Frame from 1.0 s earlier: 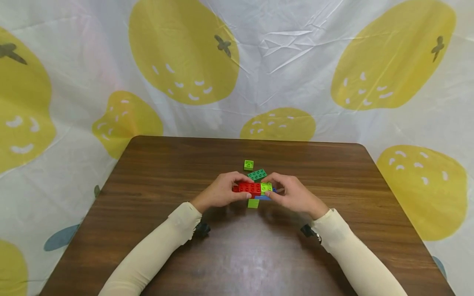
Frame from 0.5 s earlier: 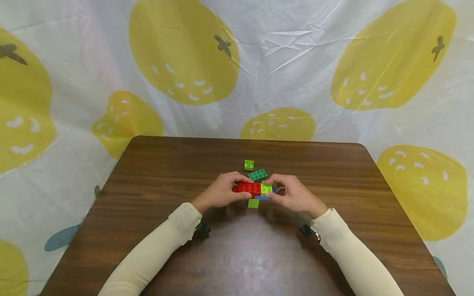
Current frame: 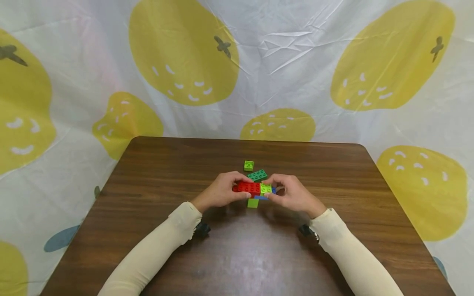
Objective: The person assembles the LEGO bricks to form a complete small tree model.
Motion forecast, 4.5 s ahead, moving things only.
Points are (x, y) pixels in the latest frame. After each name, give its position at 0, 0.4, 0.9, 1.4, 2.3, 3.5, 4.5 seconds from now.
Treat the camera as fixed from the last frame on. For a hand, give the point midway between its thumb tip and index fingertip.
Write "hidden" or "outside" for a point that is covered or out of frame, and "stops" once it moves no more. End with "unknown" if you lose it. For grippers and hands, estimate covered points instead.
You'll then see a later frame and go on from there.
left hand: (253, 187) (254, 183) (251, 170) (254, 174) (258, 176) (251, 171) (257, 183)

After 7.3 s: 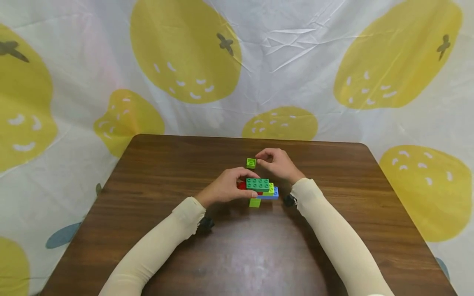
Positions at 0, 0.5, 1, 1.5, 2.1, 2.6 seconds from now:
lime green 2x2 LEGO brick: (251, 163) (251, 163) (254, 162) (259, 161) (261, 162) (262, 168)

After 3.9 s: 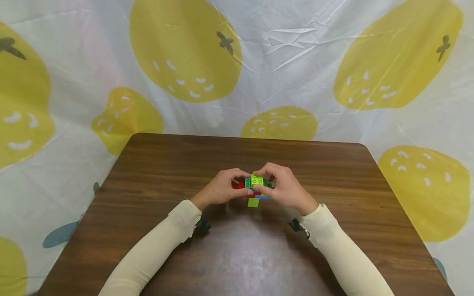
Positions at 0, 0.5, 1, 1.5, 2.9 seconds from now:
lime green 2x2 LEGO brick: (257, 180) (257, 181) (257, 181) (256, 181) (253, 171)
left hand: (254, 183) (255, 185) (254, 185) (251, 184) (243, 181)

